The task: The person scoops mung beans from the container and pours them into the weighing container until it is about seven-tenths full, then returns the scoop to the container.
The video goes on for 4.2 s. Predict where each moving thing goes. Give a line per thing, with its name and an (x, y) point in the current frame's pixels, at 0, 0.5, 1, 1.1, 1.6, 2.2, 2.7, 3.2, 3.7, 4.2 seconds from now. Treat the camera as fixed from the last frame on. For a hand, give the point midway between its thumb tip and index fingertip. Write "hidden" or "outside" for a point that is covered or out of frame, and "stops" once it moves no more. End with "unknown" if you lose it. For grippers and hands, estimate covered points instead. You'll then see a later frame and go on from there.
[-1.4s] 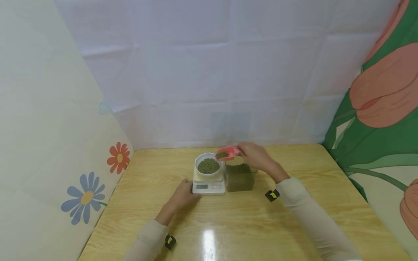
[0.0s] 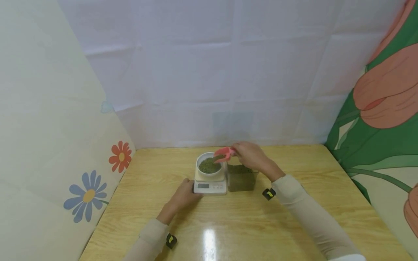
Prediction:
pink plastic scoop: (223, 155) (224, 155) (224, 154) (224, 154) (225, 154) (230, 153) (237, 153) (245, 158) (245, 163) (242, 166)

